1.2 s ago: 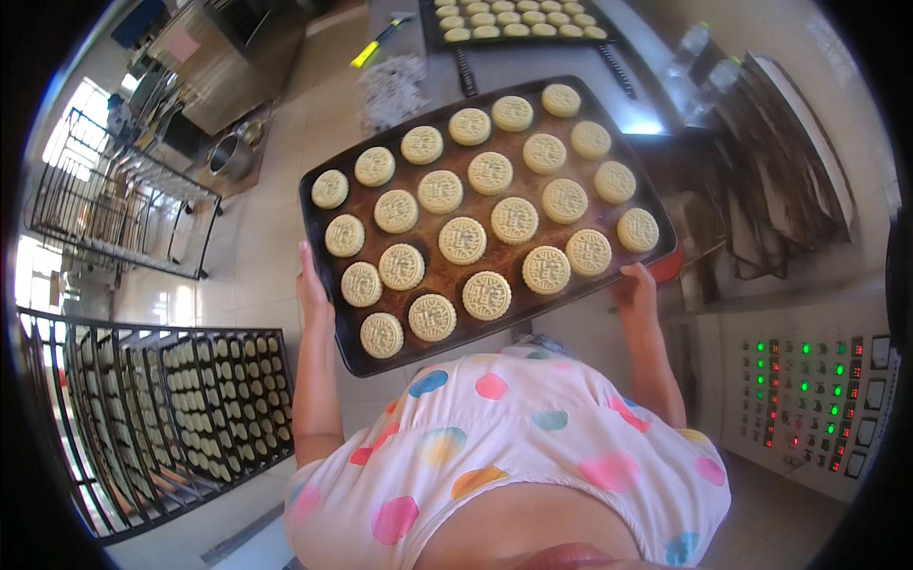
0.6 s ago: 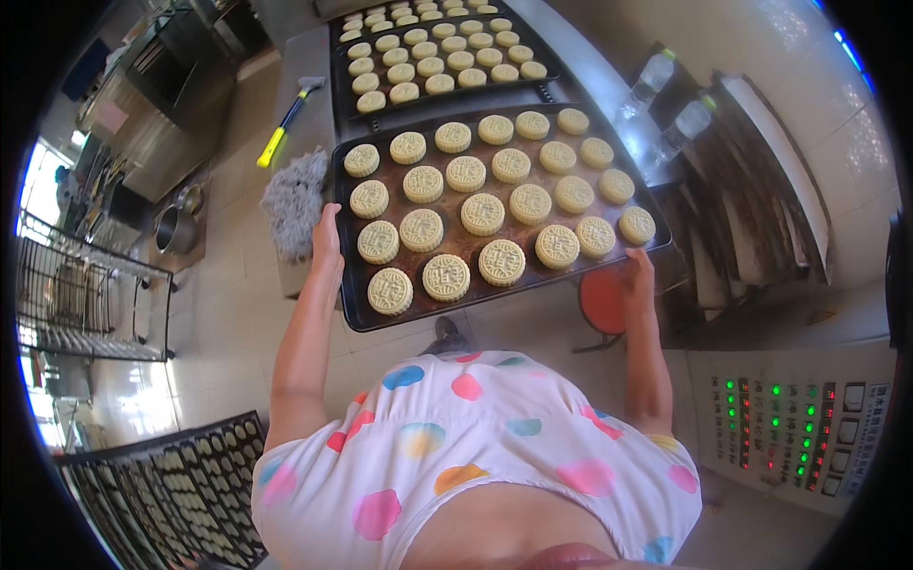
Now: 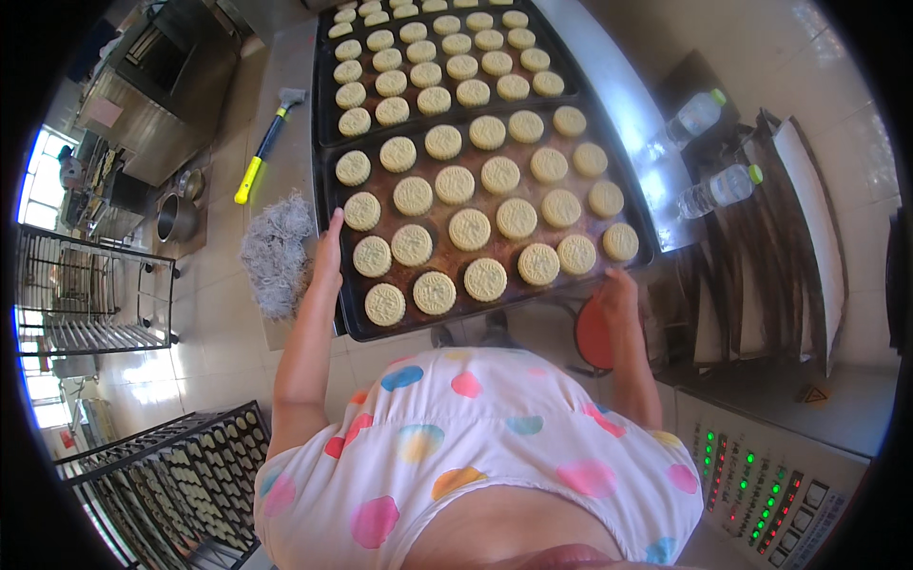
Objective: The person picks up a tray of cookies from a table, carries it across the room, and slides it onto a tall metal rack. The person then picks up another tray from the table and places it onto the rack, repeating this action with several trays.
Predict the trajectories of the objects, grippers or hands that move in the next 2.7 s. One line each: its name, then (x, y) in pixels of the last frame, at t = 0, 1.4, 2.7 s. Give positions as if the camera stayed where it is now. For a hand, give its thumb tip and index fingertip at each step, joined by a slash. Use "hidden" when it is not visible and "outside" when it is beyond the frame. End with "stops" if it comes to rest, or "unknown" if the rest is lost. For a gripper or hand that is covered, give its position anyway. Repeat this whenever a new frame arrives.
round patterned cookie: (576, 254) (571, 242) (564, 235)
round patterned cookie: (412, 244) (412, 244) (439, 214)
left hand: (339, 211)/(343, 223) (388, 325)/(405, 325) (370, 354)/(373, 346)
right hand: (610, 269)/(609, 260) (567, 262)/(558, 225) (414, 247)/(396, 214)

